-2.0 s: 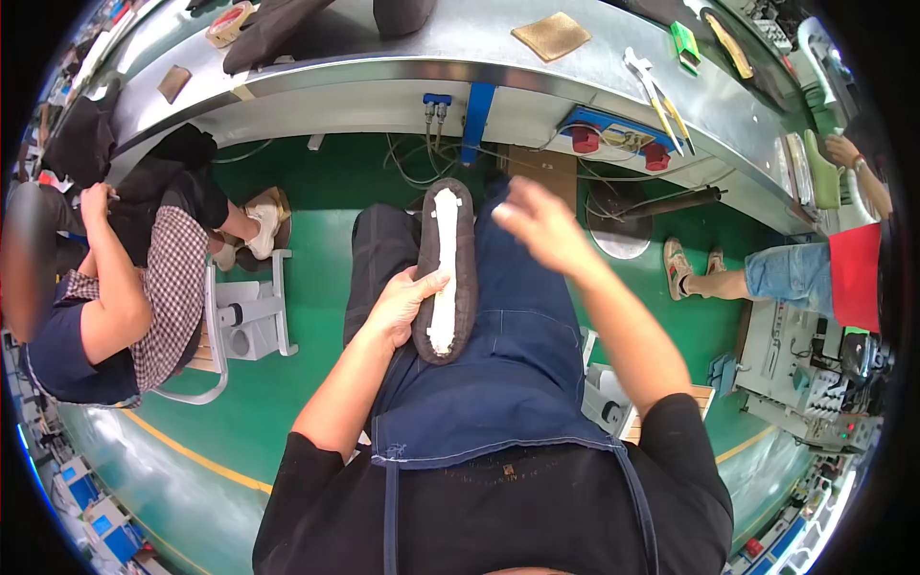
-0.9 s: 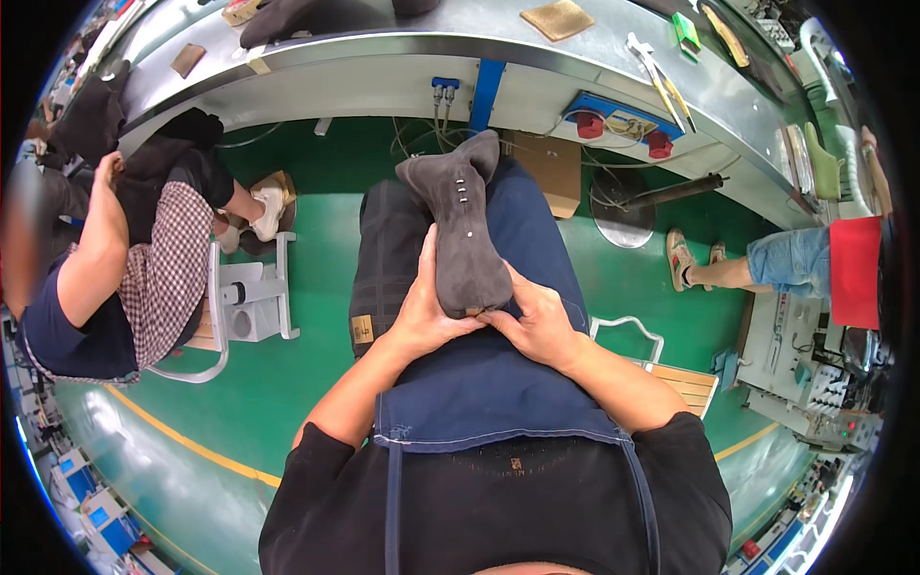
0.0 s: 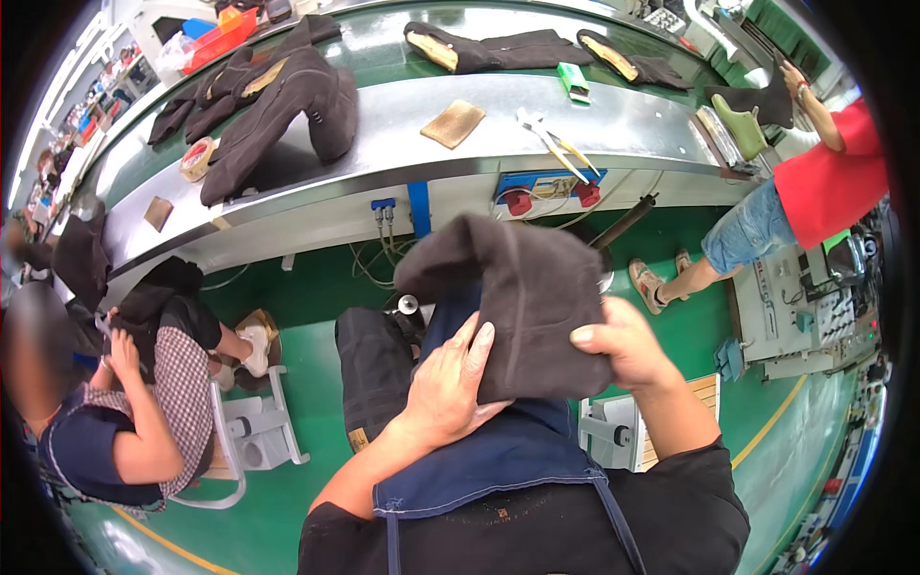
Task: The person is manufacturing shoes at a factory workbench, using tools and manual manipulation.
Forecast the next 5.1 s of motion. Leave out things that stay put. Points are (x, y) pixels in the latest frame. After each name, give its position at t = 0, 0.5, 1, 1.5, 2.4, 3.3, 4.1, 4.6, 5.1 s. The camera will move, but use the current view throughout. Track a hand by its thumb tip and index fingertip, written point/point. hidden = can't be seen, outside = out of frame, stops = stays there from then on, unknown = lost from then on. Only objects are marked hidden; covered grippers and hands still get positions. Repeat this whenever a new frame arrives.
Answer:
dark suede boot: (525, 309) (702, 104) (653, 113) stops
dark suede boot: (287, 112) (287, 112) (287, 112) (285, 124) (386, 284) (413, 335) (603, 261) (584, 276) (491, 313)
left hand: (502, 398)/(490, 329) (398, 308)/(357, 254) (351, 232)/(310, 195) (294, 84)/(309, 106) (250, 237)/(287, 202) (387, 334)/(373, 287) (411, 291)/(429, 280) (400, 325)/(415, 315) (419, 334)/(403, 331)
right hand: (578, 336)/(551, 302) (747, 156)/(738, 138) (638, 126)/(657, 130) (639, 168)/(657, 160) (440, 323)/(419, 230) (436, 387)/(434, 334) (702, 345)/(693, 319) (650, 335)/(655, 318) (513, 338)/(497, 326)

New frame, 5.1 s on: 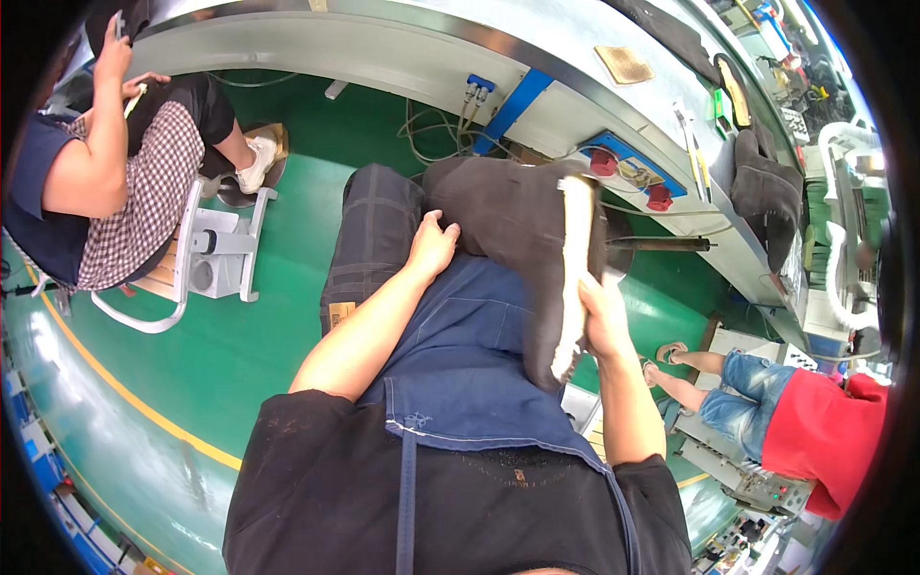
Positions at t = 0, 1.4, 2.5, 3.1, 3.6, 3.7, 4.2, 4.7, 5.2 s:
dark suede boot: (539, 244) (477, 245) (469, 257) (482, 242) stops
yellow-handled lasting pliers: (691, 147) (691, 147) (691, 147) (691, 147) (677, 139) (673, 152) (520, 220) (518, 210) (533, 222)
left hand: (456, 224)/(436, 212) (484, 195)/(468, 159) (487, 185)/(491, 167) (492, 192)/(495, 169) (456, 131)/(500, 160) (457, 132)/(501, 162) (462, 133)/(503, 163) (464, 130)/(503, 164) (493, 163)/(507, 164)
right hand: (577, 284)/(560, 262) (438, 176)/(456, 186) (437, 177)/(444, 185) (532, 149)/(537, 137) (666, 156)/(688, 143) (656, 162)/(666, 156) (518, 218)/(504, 209) (512, 218)/(517, 223) (527, 226)/(517, 220)

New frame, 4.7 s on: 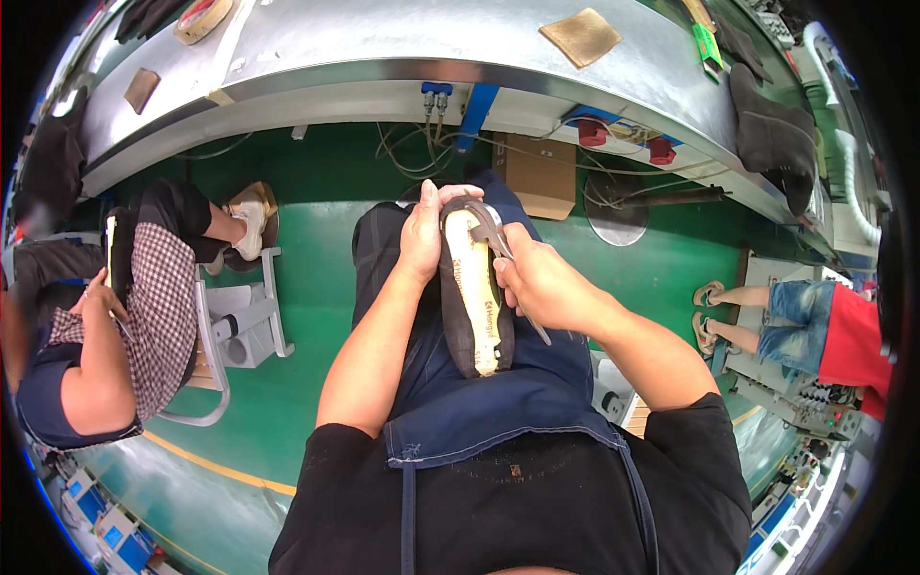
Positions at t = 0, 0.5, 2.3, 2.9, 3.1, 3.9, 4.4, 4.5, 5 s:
dark suede boot: (474, 287) (474, 291) (472, 286) (476, 281) (443, 301) (479, 332) (495, 338) (494, 324) (449, 284)
yellow-handled lasting pliers: (502, 256) (519, 268) (670, 96) stops
left hand: (424, 178)/(479, 194) (466, 201)/(482, 194) (481, 295)/(472, 270) (476, 391)/(451, 271) (393, 309)/(435, 270) (431, 299)/(480, 283) (455, 292)/(493, 284) (454, 284)/(490, 278) (416, 276)/(467, 277)
right hand: (498, 264)/(506, 264) (515, 271)/(505, 261) (522, 213)/(539, 178) (484, 362)/(509, 274) (482, 370)/(485, 311) (504, 287)/(456, 272) (518, 310)/(494, 252) (521, 287)/(475, 251) (465, 179)/(459, 154)

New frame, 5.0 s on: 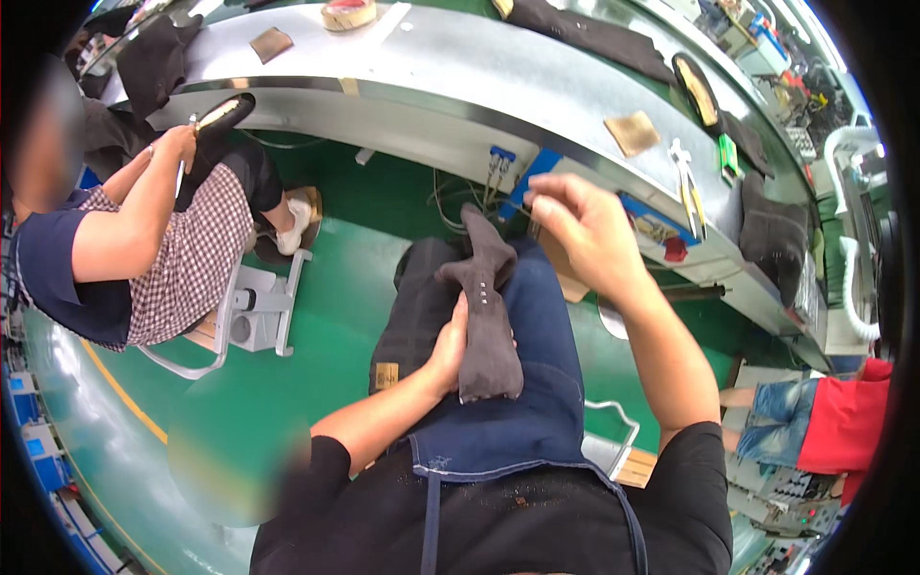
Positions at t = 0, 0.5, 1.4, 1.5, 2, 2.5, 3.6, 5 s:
dark suede boot: (484, 309) (479, 304) (479, 305) (479, 305) (482, 307) (479, 309) (504, 324) (513, 319)
roll of masking tape: (348, 13) (348, 13) (414, 44) stops
left hand: (460, 294)/(500, 309) (452, 299)/(492, 307) (454, 299)/(492, 307) (454, 300)/(492, 307) (455, 303)/(494, 312) (451, 298)/(495, 319) (477, 298)/(509, 315) (494, 285)/(522, 304)
right hand: (540, 207)/(535, 192) (364, 44)/(359, 20) (418, 46)/(412, 39) (415, 45)/(410, 38) (417, 22)/(419, 20) (477, 63)/(474, 63) (568, 314)/(565, 314) (536, 341)/(540, 307)

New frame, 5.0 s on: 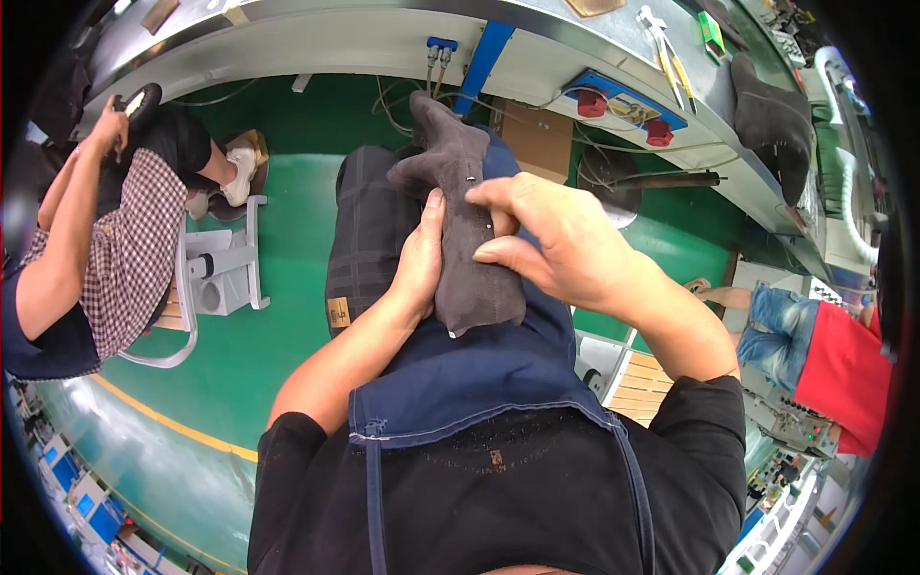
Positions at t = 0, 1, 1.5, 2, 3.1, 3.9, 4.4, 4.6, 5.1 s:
dark suede boot: (464, 223) (464, 212) (466, 231) (461, 220) (465, 233) (486, 199) (507, 227) (493, 212) (458, 217)
yellow-handled lasting pliers: (664, 53) (666, 62) (538, 191) (512, 183) (490, 230) (544, 166) (568, 215) (516, 166) (504, 198)
left hand: (430, 186)/(476, 203) (422, 189)/(463, 210) (421, 191)/(463, 210) (420, 195)/(468, 215) (426, 192)/(471, 201) (441, 152)/(489, 174) (492, 213)/(546, 225) (458, 189)/(502, 196) (460, 213)/(419, 191)
right hand: (483, 252)/(481, 206) (671, 91)/(671, 61) (589, 240)/(542, 175) (562, 237)/(525, 171) (533, 266)/(502, 214) (487, 274)/(517, 200) (554, 223)/(542, 198) (513, 193)/(504, 183) (484, 205)/(489, 207)

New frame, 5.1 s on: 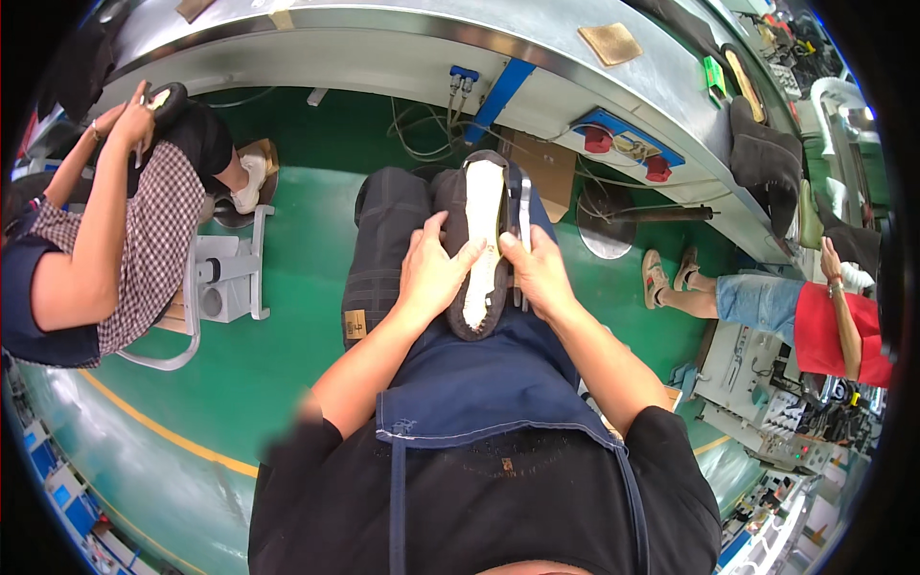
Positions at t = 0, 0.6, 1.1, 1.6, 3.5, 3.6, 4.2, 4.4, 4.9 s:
dark suede boot: (479, 244) (480, 239) (475, 248) (478, 241) (483, 246) (484, 247) (502, 220) (541, 207) (546, 196)
yellow-handled lasting pliers: (525, 230) (525, 214) (506, 217) (501, 232) (495, 213) (496, 214) (572, 242) (594, 242) (574, 229)
left hand: (482, 241)/(441, 218) (468, 217)/(448, 222) (491, 273)/(456, 227) (483, 277)/(447, 231) (480, 256)/(442, 225) (479, 262)/(442, 232) (528, 309)/(524, 276) (554, 219)/(560, 191) (550, 168)/(531, 167)
right hand: (504, 235)/(506, 237) (540, 229)/(523, 214) (521, 221)/(510, 220) (512, 248)/(524, 233) (526, 243)/(483, 191) (526, 246)/(485, 192) (567, 272)/(573, 241) (583, 259)/(581, 248) (578, 247)/(563, 224)

